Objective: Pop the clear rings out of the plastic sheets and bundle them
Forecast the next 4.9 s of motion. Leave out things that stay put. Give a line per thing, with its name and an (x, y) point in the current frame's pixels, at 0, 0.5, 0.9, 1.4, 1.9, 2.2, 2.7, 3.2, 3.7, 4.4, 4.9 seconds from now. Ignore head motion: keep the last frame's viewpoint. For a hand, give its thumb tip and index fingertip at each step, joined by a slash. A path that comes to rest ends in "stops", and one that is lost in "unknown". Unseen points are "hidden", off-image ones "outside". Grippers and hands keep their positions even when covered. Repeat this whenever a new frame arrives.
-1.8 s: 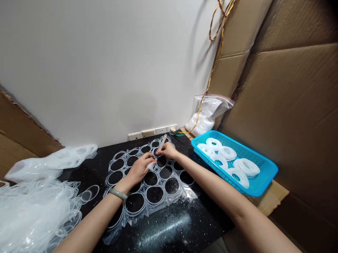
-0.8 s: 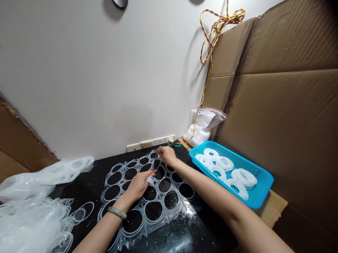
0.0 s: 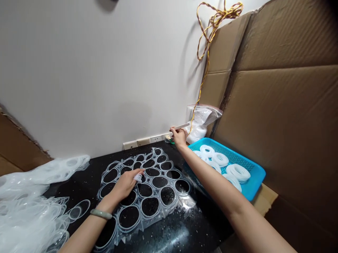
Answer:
thin flat metal pick: (177, 130) (189, 159) (192, 177) (192, 179) (192, 179) (192, 182) (185, 188) (191, 180) (188, 162) (179, 166) (183, 168)
bundle of clear rings: (138, 178) (162, 204) (173, 218) (174, 221) (174, 221) (174, 222) (175, 222) (175, 222) (174, 226) (165, 201) (167, 205)
left hand: (141, 173)/(146, 171) (166, 195)/(171, 196) (178, 207)/(185, 203) (180, 209)/(186, 205) (179, 209)/(186, 205) (180, 209)/(185, 205) (179, 209)/(186, 206) (180, 209)/(187, 206) (179, 216)/(187, 217) (168, 187)/(170, 174) (172, 194)/(176, 195)
right hand: (172, 128)/(170, 130) (180, 170)/(179, 170) (182, 189)/(181, 190) (181, 190)/(180, 190) (182, 190)/(181, 190) (182, 191)/(181, 191) (181, 191)/(179, 194) (180, 191)/(180, 192) (184, 160)/(180, 161) (167, 182)/(166, 183) (174, 180)/(174, 180)

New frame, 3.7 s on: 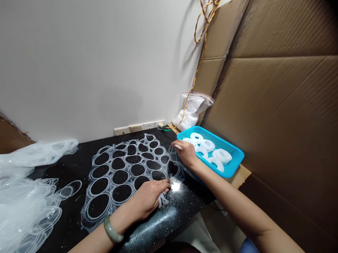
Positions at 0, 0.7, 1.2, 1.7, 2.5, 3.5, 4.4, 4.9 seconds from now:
thin flat metal pick: (177, 146) (169, 149) (173, 152) (173, 153) (173, 153) (167, 145) (175, 157) (170, 149)
bundle of clear rings: (163, 199) (155, 179) (157, 183) (158, 184) stops
left hand: (167, 190)/(174, 191) (158, 167)/(160, 156) (162, 173)/(165, 175) (163, 175)/(167, 176) (163, 174)/(167, 177) (162, 176)/(167, 179) stops
right hand: (174, 145)/(170, 146) (158, 162)/(157, 163) (164, 162)/(164, 163) (163, 163)/(164, 164) (164, 163)/(164, 164) (164, 146)/(162, 147) (164, 166)/(165, 167) (168, 148)/(165, 149)

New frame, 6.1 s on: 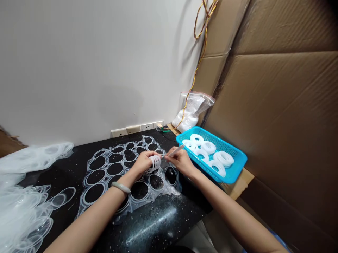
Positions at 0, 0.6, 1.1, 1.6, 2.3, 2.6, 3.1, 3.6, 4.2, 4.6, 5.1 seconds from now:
thin flat metal pick: (176, 151) (179, 154) (178, 155) (167, 144) (167, 145) (167, 146) (166, 150) (161, 148) (165, 143) (166, 147) (165, 154)
bundle of clear rings: (154, 162) (138, 159) (137, 159) (148, 170) (154, 174) (154, 175) (155, 173) (155, 174) (152, 177) stops
left hand: (160, 157)/(161, 159) (147, 152)/(147, 153) (144, 150)/(144, 150) (151, 159)/(155, 157) (155, 167)/(163, 167) (156, 167)/(163, 168) (158, 165)/(162, 168) (156, 167)/(162, 169) (155, 169)/(163, 168) (155, 168)/(161, 172) (156, 169)/(163, 171)
right hand: (165, 157)/(165, 159) (171, 164)/(171, 164) (171, 164)/(172, 165) (161, 154)/(160, 154) (160, 155)/(161, 156) (160, 156)/(160, 156) (160, 158)/(159, 158) (158, 152)/(157, 153) (159, 151)/(159, 151) (159, 157)/(159, 158) (162, 155)/(160, 155)

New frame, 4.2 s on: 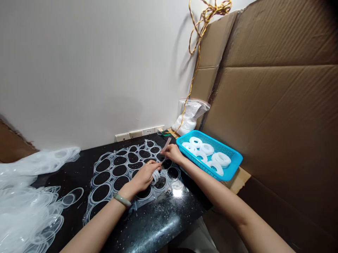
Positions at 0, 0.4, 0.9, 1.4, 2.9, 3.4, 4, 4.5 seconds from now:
thin flat metal pick: (166, 145) (168, 150) (167, 156) (170, 150) (161, 144) (161, 144) (158, 147) (155, 146)
bundle of clear rings: (155, 176) (156, 177) (156, 177) (156, 177) (148, 166) stops
left hand: (158, 169)/(165, 168) (158, 168)/(163, 172) (159, 169)/(165, 171) (160, 169)/(164, 172) (150, 162)/(156, 159) stops
right hand: (161, 153)/(161, 153) (161, 159)/(161, 160) (164, 157)/(162, 157) (162, 155)/(161, 155) (154, 150)/(154, 151) stops

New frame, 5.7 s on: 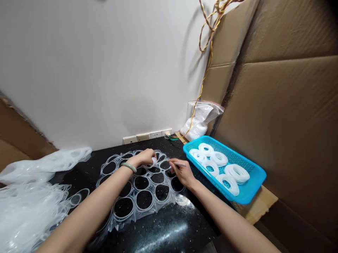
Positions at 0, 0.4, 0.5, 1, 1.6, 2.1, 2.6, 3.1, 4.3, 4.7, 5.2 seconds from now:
clear plastic sheet with ring cutouts: (142, 184) (129, 196) (121, 205) outside hidden hidden hidden hidden hidden hidden hidden
thin flat metal pick: (178, 164) (179, 167) (176, 170) (156, 178) (167, 174) (178, 171) stops
bundle of clear rings: (153, 161) (130, 187) (112, 196) outside (59, 193) (130, 188) (131, 193) (130, 195) (119, 185) (121, 186) (122, 186)
left hand: (152, 163)/(155, 163) (131, 192)/(135, 187) (113, 197)/(116, 197) outside (51, 195)/(70, 188) (138, 184)/(141, 175) (134, 194)/(136, 178) (130, 191)/(134, 177) (121, 178)/(121, 173) (123, 179)/(123, 176) (123, 179)/(125, 177)
right hand: (170, 162)/(167, 163) (170, 165)/(166, 163) (167, 167)/(163, 164) (145, 175)/(144, 173) (165, 166)/(162, 169) (146, 182)/(141, 172) (135, 187)/(132, 184) (138, 185)/(135, 187) (156, 170)/(155, 171) (160, 173)/(159, 173) (158, 171)/(160, 172)

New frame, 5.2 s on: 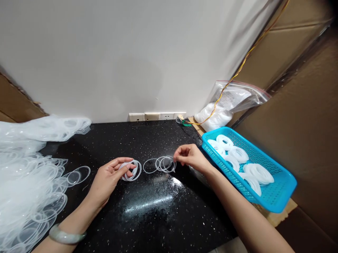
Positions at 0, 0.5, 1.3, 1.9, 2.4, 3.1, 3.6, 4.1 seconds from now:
bundle of clear rings: (131, 170) (131, 170) (131, 170) (131, 170) (132, 170) (131, 171) (145, 196) (139, 193)
clear plastic ring: (168, 164) (171, 164) (173, 165) (178, 162) stops
clear plastic ring: (167, 164) (167, 164) (167, 164) (167, 164) (171, 165) (163, 155) stops
left hand: (133, 163)/(133, 159) (134, 164)/(134, 160) (134, 163)/(134, 160) (134, 164)/(133, 160) (134, 164)/(133, 160) (133, 164)/(134, 159) (144, 190)/(147, 177) (141, 191)/(145, 180)
right hand: (174, 159)/(175, 160) (175, 162)/(175, 161) (176, 160)/(174, 160) (180, 156)/(178, 155) (169, 157)/(168, 157) (166, 147)/(165, 147) (150, 193)/(147, 182) (146, 194)/(145, 188)

